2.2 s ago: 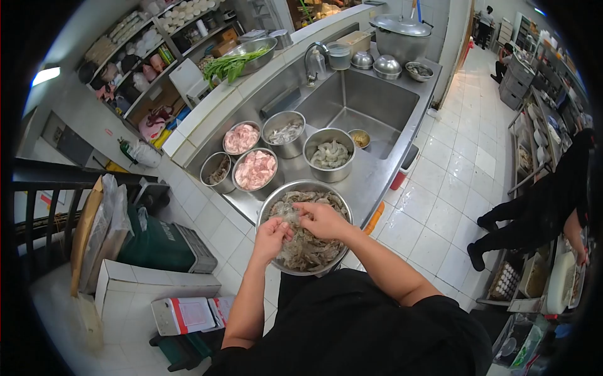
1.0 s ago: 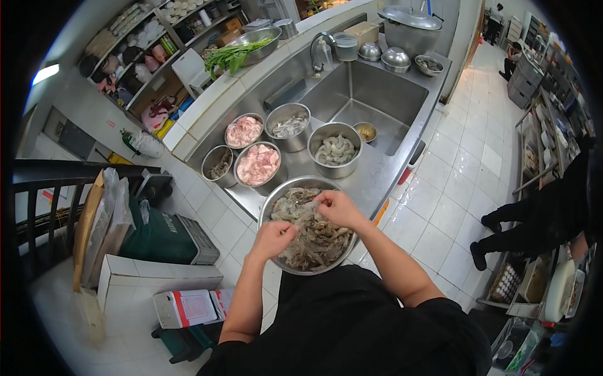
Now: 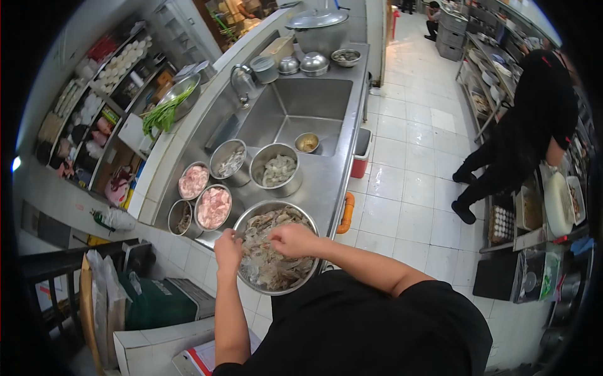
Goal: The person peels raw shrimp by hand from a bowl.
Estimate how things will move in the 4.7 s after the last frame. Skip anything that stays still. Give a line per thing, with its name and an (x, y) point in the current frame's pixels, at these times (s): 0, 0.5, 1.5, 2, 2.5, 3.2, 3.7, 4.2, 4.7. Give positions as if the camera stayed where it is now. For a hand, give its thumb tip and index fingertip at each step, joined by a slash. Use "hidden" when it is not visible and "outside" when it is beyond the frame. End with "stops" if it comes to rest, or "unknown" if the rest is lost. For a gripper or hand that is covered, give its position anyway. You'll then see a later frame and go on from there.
raw grey shrimp: (238, 240) (258, 252) (256, 254) (246, 254) (257, 239) (269, 224) hidden hidden hidden
raw grey shrimp: hidden hidden hidden hidden hidden hidden hidden (268, 226) (256, 240)
left hand: (240, 241)/(234, 233) (254, 249)/(258, 251) (248, 247)/(257, 254) (243, 246)/(252, 247) (253, 240)/(262, 249) (257, 260)/(253, 268) (257, 225)/(257, 220) (263, 225)/(261, 224) (252, 237)/(256, 241)
right hand: (274, 244)/(273, 240) (264, 251)/(269, 250) (259, 253)/(261, 250) (269, 238)/(257, 231) (257, 231)/(258, 229) (265, 217)/(268, 213) (277, 219)/(273, 221) (273, 225)/(275, 228) (260, 241)/(266, 237)

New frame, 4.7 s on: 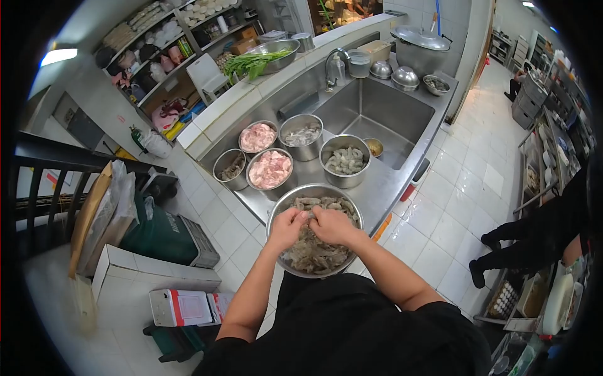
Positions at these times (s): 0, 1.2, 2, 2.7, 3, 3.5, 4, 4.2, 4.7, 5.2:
raw grey shrimp: (307, 217) (305, 230) (302, 223) (285, 224) (291, 226) (306, 216) hidden hidden hidden hidden
raw grey shrimp: hidden hidden hidden hidden hidden hidden hidden hidden (316, 209) (302, 233)
left hand: (305, 213)/(305, 217) (303, 234)/(299, 237) (297, 225)/(298, 228) (283, 210)/(290, 217) (287, 215)/(293, 224) (296, 225)/(299, 234) (307, 205)/(307, 196) (315, 209)/(314, 199) (312, 208)/(309, 204) (297, 224)/(295, 241)
right hand: (313, 219)/(318, 218) (309, 234)/(313, 231) (312, 226)/(307, 223) (311, 233)/(315, 234) (315, 219)/(313, 210) (319, 209)/(312, 204) (341, 189)/(342, 183) (337, 213)/(333, 210) (322, 218)/(325, 217) (311, 237)/(316, 238)

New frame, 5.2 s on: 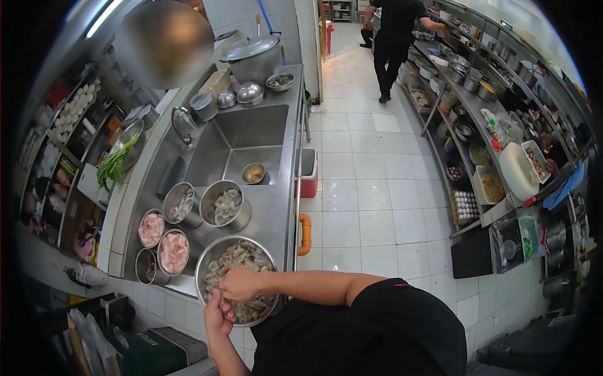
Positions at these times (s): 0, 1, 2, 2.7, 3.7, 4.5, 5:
raw grey shrimp: (220, 294) (221, 295) (215, 254) hidden hidden hidden hidden
raw grey shrimp: hidden hidden hidden (249, 251) (215, 290) stops
left hand: (212, 289)/(221, 303) (218, 298)/(221, 301) (225, 293)/(222, 297) (233, 255)/(228, 255) (207, 287)/(214, 297) (212, 292)/(216, 293) (213, 290)/(215, 292)
right hand: (227, 293)/(235, 291) (228, 294)/(228, 291) (220, 246)/(216, 243) (250, 250)/(250, 249) (220, 288)/(224, 283) (221, 285)/(217, 282) (219, 288)/(215, 285)

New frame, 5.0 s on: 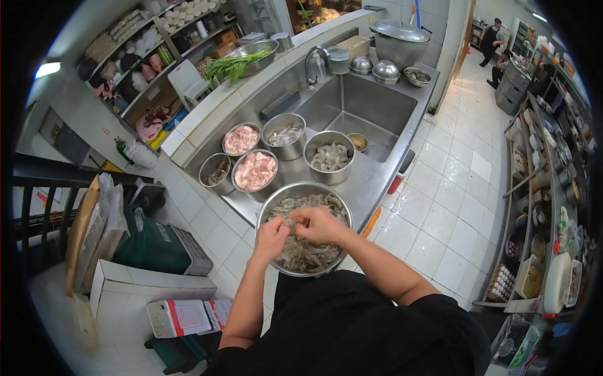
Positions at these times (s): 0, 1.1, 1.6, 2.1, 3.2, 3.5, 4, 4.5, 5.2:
raw grey shrimp: (291, 225) (293, 226) (295, 225) (282, 222) (289, 224) (279, 223) (301, 218) (316, 201) hidden
left hand: (285, 225)/(285, 228) (286, 225)/(286, 228) (292, 226)/(288, 231) (274, 215)/(279, 217) (280, 216)/(283, 222) (269, 208)/(279, 213) (292, 217)/(296, 231) (290, 221)/(288, 227) (304, 235)/(297, 218)
right hand: (297, 226)/(293, 221) (299, 224)/(295, 225) (300, 226)/(295, 228) (300, 228)/(295, 231) (296, 228)/(300, 225) (303, 230)/(305, 223) (307, 214)/(300, 210) (321, 201)/(317, 197) (334, 183)/(334, 175)

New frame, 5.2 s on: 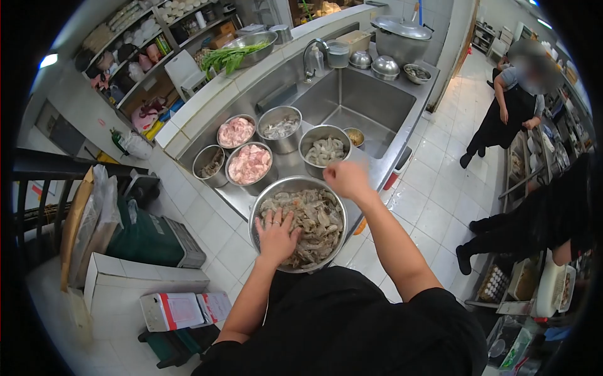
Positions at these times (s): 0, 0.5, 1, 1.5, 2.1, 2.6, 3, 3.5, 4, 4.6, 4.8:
raw grey shrimp: hidden (325, 192) (295, 223) (283, 222) (284, 224) (263, 215) (283, 216) (298, 203) (298, 202) hidden hidden
left hand: (297, 231)/(290, 213) (306, 222)/(301, 208) (297, 221)/(299, 224) (279, 220)/(279, 234) (282, 227)/(283, 226) (259, 213)/(265, 214) (278, 215)/(282, 226) (280, 224)/(274, 223) (302, 211)/(299, 206) (284, 216)/(280, 216) (291, 224)/(287, 220)
right hand: (329, 178)/(329, 170) (328, 193)/(332, 188) (300, 224)/(303, 217) (292, 220)/(296, 218) (289, 229)/(290, 225) (292, 222)/(289, 220) (290, 212)/(281, 210) (302, 206)/(298, 201) (298, 197)/(297, 200) (321, 168)/(321, 167) (305, 226)/(309, 217)

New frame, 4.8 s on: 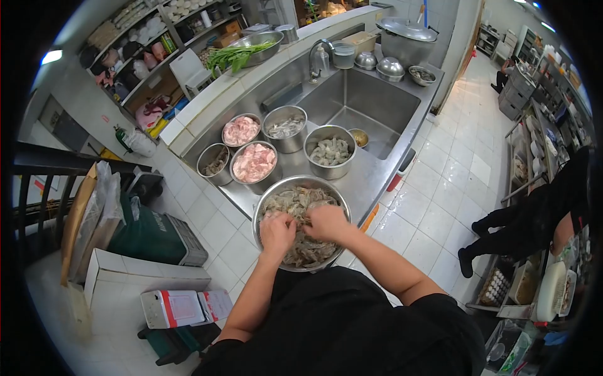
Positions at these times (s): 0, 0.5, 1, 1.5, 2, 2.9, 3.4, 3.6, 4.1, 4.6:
raw grey shrimp: hidden hidden hidden hidden hidden (303, 209) (298, 216) (296, 217) (285, 219) (294, 222)
left hand: (294, 223)/(291, 219) (302, 221)/(301, 209) (302, 224)/(299, 212) (306, 233)/(302, 215) (303, 228)/(297, 211) (305, 227)/(300, 205) (298, 215)/(298, 214) (295, 215)/(296, 218) (281, 211)/(285, 223) (292, 223)/(292, 225)
right hand: (309, 225)/(313, 217) (304, 210)/(310, 213) (315, 228)/(319, 225) (316, 222)/(314, 213) (313, 209)/(317, 195) (307, 212)/(304, 198) (304, 218)/(301, 207) (301, 218)/(303, 211) (300, 217)/(301, 212) (300, 224)/(296, 219)

